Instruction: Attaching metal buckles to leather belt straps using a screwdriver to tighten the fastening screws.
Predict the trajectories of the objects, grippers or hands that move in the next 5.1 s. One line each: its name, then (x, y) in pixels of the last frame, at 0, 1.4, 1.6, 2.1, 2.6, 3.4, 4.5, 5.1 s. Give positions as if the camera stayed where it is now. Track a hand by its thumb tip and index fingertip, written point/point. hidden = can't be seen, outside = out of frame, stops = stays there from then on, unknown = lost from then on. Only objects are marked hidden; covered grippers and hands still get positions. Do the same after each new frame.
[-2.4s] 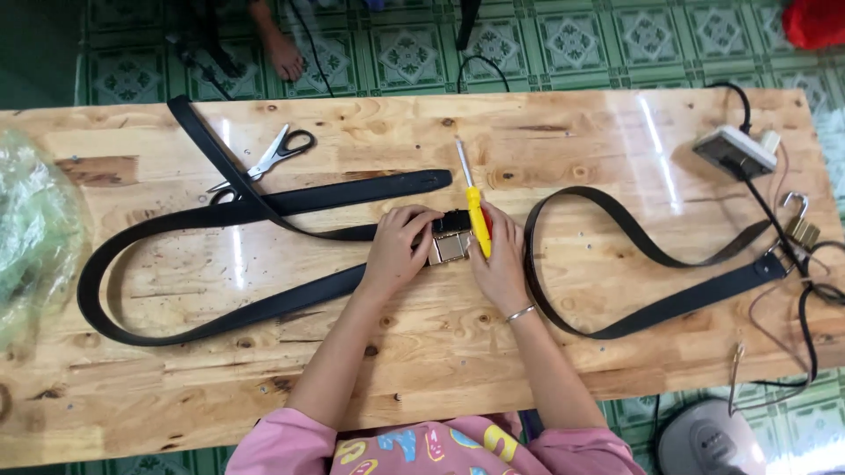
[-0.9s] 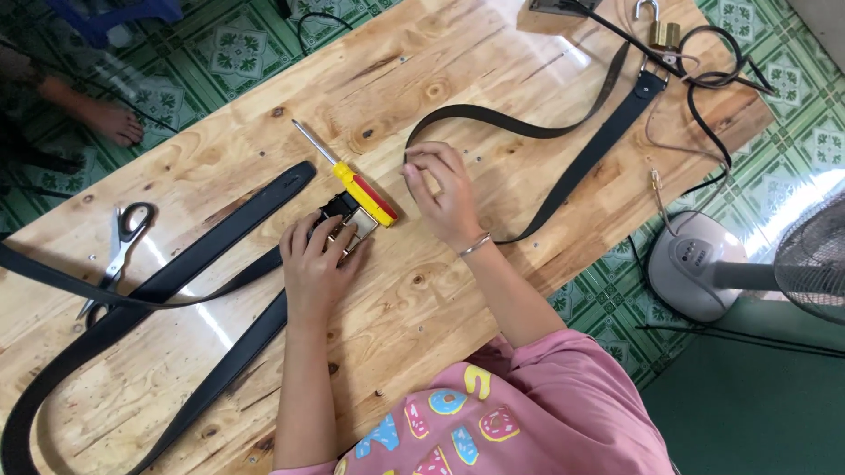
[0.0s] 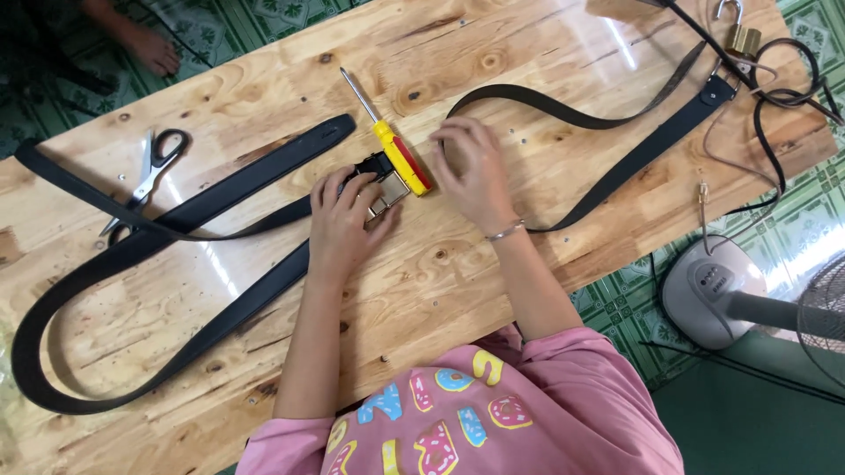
left hand: (399, 203)/(383, 193) (390, 212)/(365, 193) (335, 196)/(338, 175) (334, 190)/(342, 170) (334, 188)/(343, 170) (334, 187)/(343, 171) (384, 207)/(357, 183) (395, 204)/(364, 176)
right hand: (435, 149)/(431, 141) (395, 171)/(392, 172) (390, 174)/(386, 171) (384, 183)/(374, 175) (399, 186)/(376, 156) (393, 189)/(375, 152) stops

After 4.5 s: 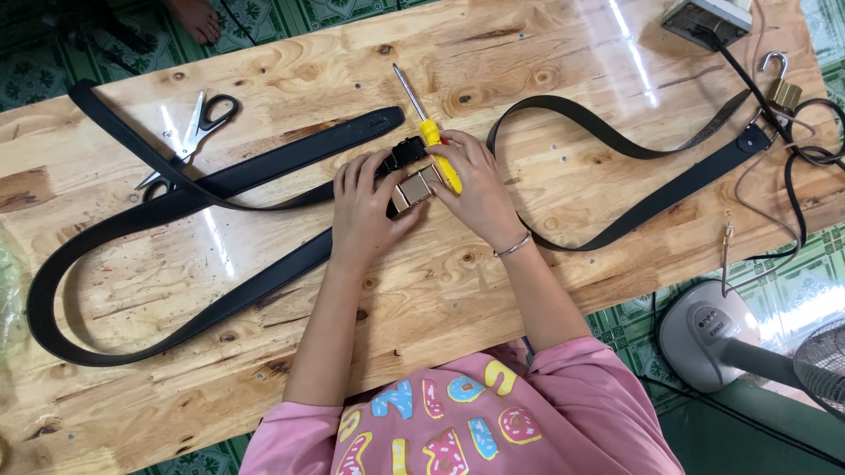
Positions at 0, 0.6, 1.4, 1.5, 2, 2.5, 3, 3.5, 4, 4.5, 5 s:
right hand: (432, 186)/(426, 151) (430, 183)/(427, 153) (432, 184)/(428, 153) (433, 184)/(428, 154) (431, 184)/(426, 156) (432, 182)/(425, 155) (434, 180)/(417, 163) stops

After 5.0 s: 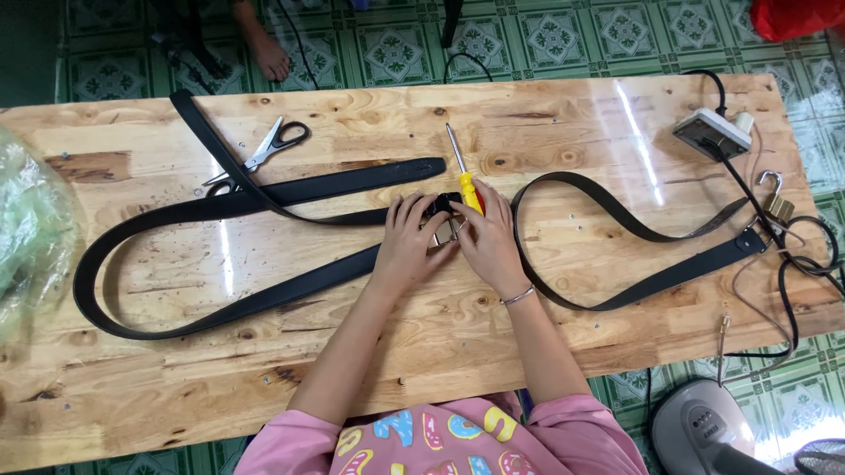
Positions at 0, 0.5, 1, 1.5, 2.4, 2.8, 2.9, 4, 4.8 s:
black leather belt with black buckle: (277, 210) (276, 208) (276, 207) (276, 208) (273, 208) (274, 208) (273, 207) (269, 225) (249, 257)
left hand: (459, 242)/(446, 216) (459, 245)/(444, 217) (459, 244)/(444, 213) (456, 244)/(443, 215) (458, 251)/(442, 208) (462, 252)/(446, 209) (461, 249)/(445, 208) (308, 238)/(314, 237) (229, 203)/(222, 181)
right hand: (467, 226)/(451, 206) (468, 226)/(452, 204) (463, 223)/(455, 203) (458, 227)/(449, 207) (458, 220)/(448, 215) (471, 213)/(469, 212) (474, 212)/(474, 210) (384, 255)/(375, 212) (371, 362)/(364, 350)

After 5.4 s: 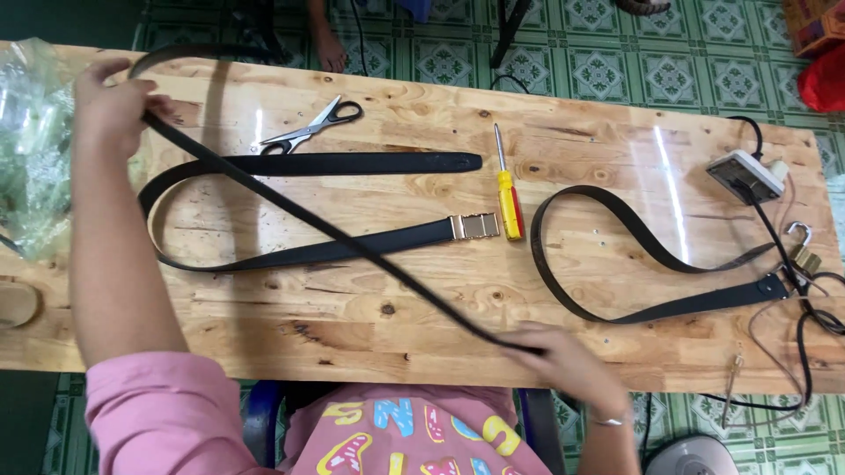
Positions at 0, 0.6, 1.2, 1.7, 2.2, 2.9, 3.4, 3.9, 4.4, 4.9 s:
black leather belt with black buckle: (271, 195) (313, 232) (304, 275) (254, 357) (370, 346) (391, 334) (417, 330) (392, 321) (346, 313) (341, 312)
left hand: (147, 87)/(126, 63) outside outside outside (438, 260)/(444, 174) (487, 305)/(498, 269) (511, 309)/(528, 276) (441, 311)/(437, 278) (411, 267)/(414, 222) (421, 264)/(426, 224)
right hand: (503, 356)/(488, 341) (725, 393)/(701, 344) (702, 367)/(717, 372) (637, 353)/(631, 302) (501, 242)/(506, 184) (633, 241)/(576, 193) (673, 267)/(619, 205) (593, 241)/(522, 194) (420, 247)/(420, 191) (438, 248)/(422, 198)

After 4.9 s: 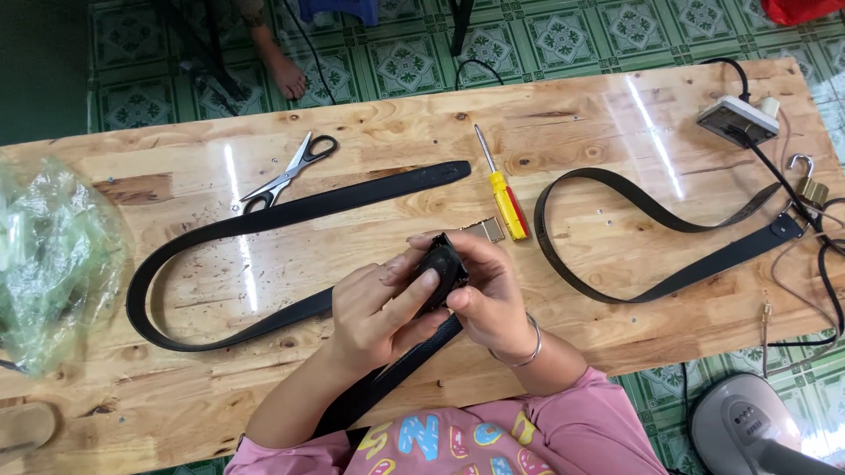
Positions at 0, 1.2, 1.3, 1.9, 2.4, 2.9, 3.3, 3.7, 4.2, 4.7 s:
black leather belt with black buckle: (370, 389) (364, 400) (364, 400) (356, 409) (368, 399) (364, 399) (378, 390) (378, 388) (385, 397) (586, 317)
left hand: (439, 312)/(437, 275) (444, 331)/(450, 292) (446, 335)/(456, 297) (439, 347)/(450, 305) (410, 322)/(366, 311) (413, 333)/(370, 304) (423, 327)/(393, 295) (417, 323)/(394, 289) (492, 339)/(498, 275) (547, 341)/(550, 331)
right hand: (456, 300)/(424, 241) (456, 326)/(412, 267) (452, 329)/(414, 281) (461, 341)/(427, 295) (443, 354)/(400, 313) (443, 359)/(379, 317) (424, 314)/(414, 289) (417, 313)/(419, 288) (547, 285)/(542, 271) (813, 236)/(824, 188)

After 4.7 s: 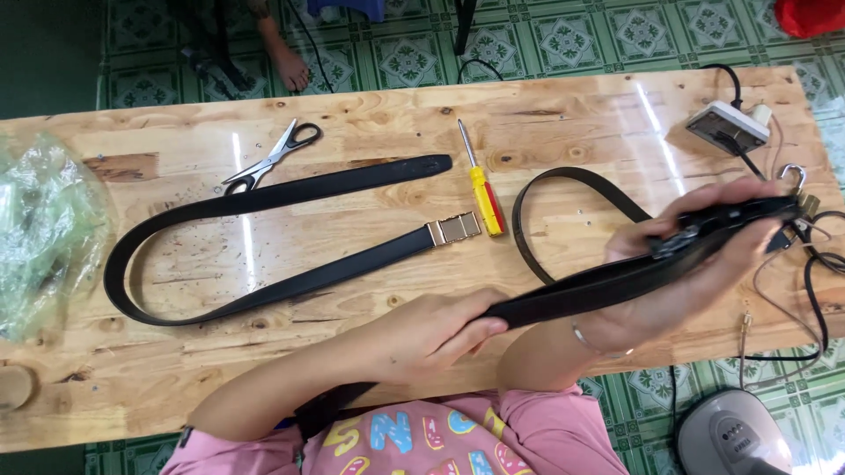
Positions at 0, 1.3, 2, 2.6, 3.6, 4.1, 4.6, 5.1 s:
black leather belt with black buckle: (541, 305) (518, 272) (515, 260) (521, 248) (430, 233) (311, 247) (251, 258) (285, 257)
left hand: (498, 326)/(507, 318) (336, 367)/(325, 376) (313, 333)/(316, 342) (317, 318)/(312, 332) (188, 226)/(186, 227) (119, 232)/(104, 236) (79, 212)/(55, 212) (309, 160)/(280, 128)
right hand: (764, 230)/(783, 185) (786, 176)/(789, 146) (787, 175)/(787, 142) (796, 176)/(796, 142) (706, 165)/(717, 159) (495, 179)/(508, 164) (438, 180)/(445, 178) (448, 179)/(450, 159)

